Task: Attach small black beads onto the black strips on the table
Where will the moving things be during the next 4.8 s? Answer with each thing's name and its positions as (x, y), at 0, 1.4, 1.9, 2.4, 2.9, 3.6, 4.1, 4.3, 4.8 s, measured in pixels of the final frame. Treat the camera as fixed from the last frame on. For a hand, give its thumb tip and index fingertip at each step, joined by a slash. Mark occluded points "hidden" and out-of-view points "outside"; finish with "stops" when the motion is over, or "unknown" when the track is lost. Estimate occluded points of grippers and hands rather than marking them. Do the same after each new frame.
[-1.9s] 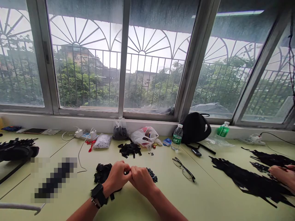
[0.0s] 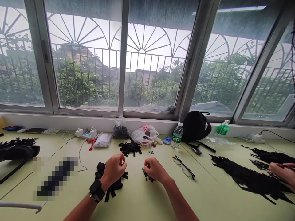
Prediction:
short black strip: hidden hidden (127, 162) (132, 161) (130, 160) (129, 167) (130, 168) (130, 168) (128, 161)
left hand: (123, 164)/(124, 163) (127, 163)/(128, 164) (128, 164)/(129, 164) (133, 163)/(135, 162) (131, 162)/(132, 163) (129, 169)/(129, 174) (130, 170)/(128, 176) (130, 170)/(128, 176) (128, 157)/(128, 165)
right hand: (148, 168)/(148, 171) (138, 164)/(137, 167) (141, 165)/(137, 166) (134, 163)/(134, 159) (139, 159)/(138, 159) (132, 170)/(132, 171) (131, 171)/(132, 172) (132, 170)/(132, 173) (133, 162)/(130, 163)

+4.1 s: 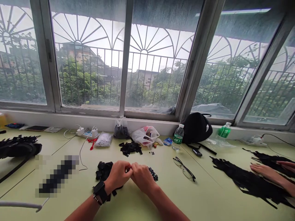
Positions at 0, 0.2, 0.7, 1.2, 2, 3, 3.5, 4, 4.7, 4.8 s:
short black strip: (130, 168) (131, 168) (129, 161) (129, 161) (124, 166) hidden hidden hidden hidden hidden
short black strip: hidden hidden hidden hidden hidden (127, 173) (128, 171) (125, 165) stops
left hand: (130, 170)/(128, 176) (130, 171)/(128, 176) (129, 157)/(128, 165) (129, 157)/(125, 167) (122, 169)/(126, 167) (131, 174)/(133, 174) (131, 171)/(133, 173) (127, 165)/(127, 169) (126, 164)/(126, 167) (127, 164)/(128, 165)
right hand: (132, 171)/(132, 172) (132, 170)/(132, 173) (134, 162)/(131, 163) (131, 165)/(129, 167) (151, 166)/(150, 167) (145, 168)/(143, 167) (140, 167)/(139, 167) (128, 164)/(127, 166) (132, 164)/(132, 165) (133, 164)/(133, 165)

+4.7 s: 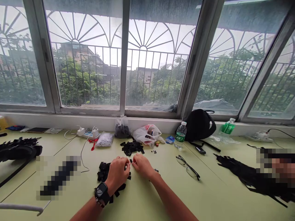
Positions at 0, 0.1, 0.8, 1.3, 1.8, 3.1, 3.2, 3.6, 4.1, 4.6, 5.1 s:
short black strip: (127, 164) (127, 163) (135, 162) (134, 160) (135, 160) (130, 168) (131, 168) (128, 160) (131, 163) hidden hidden
left hand: (128, 164)/(129, 167) (129, 164)/(130, 165) (136, 163)/(138, 163) (134, 160)/(131, 165) (135, 162)/(136, 161) (133, 169)/(131, 176) (134, 169)/(133, 175) (132, 160)/(129, 168) (133, 161)/(131, 169) (129, 162)/(126, 170) (124, 165)/(129, 164)
right hand: (134, 164)/(134, 164) (135, 163)/(135, 164) (137, 159)/(138, 165) (136, 160)/(137, 163) (137, 159)/(138, 161) (131, 171)/(133, 171) (133, 170)/(134, 172) (135, 165)/(134, 170) (134, 165)/(130, 165) (136, 163)/(134, 165) (140, 171)/(139, 173)

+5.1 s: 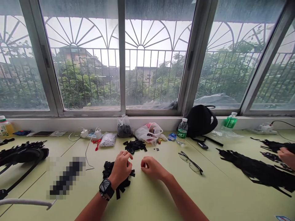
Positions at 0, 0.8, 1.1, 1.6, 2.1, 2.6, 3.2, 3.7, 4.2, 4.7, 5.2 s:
short black strip: hidden (130, 167) (130, 167) (132, 165) (134, 162) (136, 160) (135, 163) (135, 164) (135, 166) (134, 165) (132, 158)
left hand: (128, 163)/(133, 162) (133, 168)/(134, 164) (132, 167)/(134, 164) (128, 160)/(132, 160) (127, 160)/(131, 156) (137, 162)/(140, 161) (136, 164)/(138, 166) (137, 165)/(138, 169) (136, 167)/(135, 174) (136, 167)/(137, 171) (133, 157)/(131, 165)
right hand: (144, 168)/(143, 170) (145, 162)/(142, 161) (150, 162)/(145, 158) (137, 161)/(132, 157) (136, 160)/(130, 157) (139, 161)/(138, 159) (138, 165)/(139, 168) (138, 166)/(139, 169) (139, 168)/(139, 170) (137, 167)/(137, 168) (137, 163)/(135, 166)

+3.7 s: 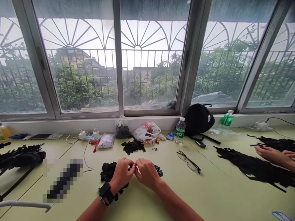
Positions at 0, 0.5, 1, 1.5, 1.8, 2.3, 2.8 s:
short black strip: (133, 165) (133, 166) (132, 166) (131, 158) (133, 161) (126, 162) hidden
left hand: (135, 165)/(136, 170) (135, 168)/(133, 175) (134, 168)/(136, 171) (131, 158)/(130, 166) (133, 159)/(132, 167) (131, 161)/(129, 168) (127, 164)/(130, 161)
right hand: (137, 167)/(137, 170) (137, 168)/(137, 171) (135, 168)/(136, 169) (135, 164)/(134, 167) (134, 164)/(133, 165) (139, 163)/(139, 166) (150, 168)/(150, 169)

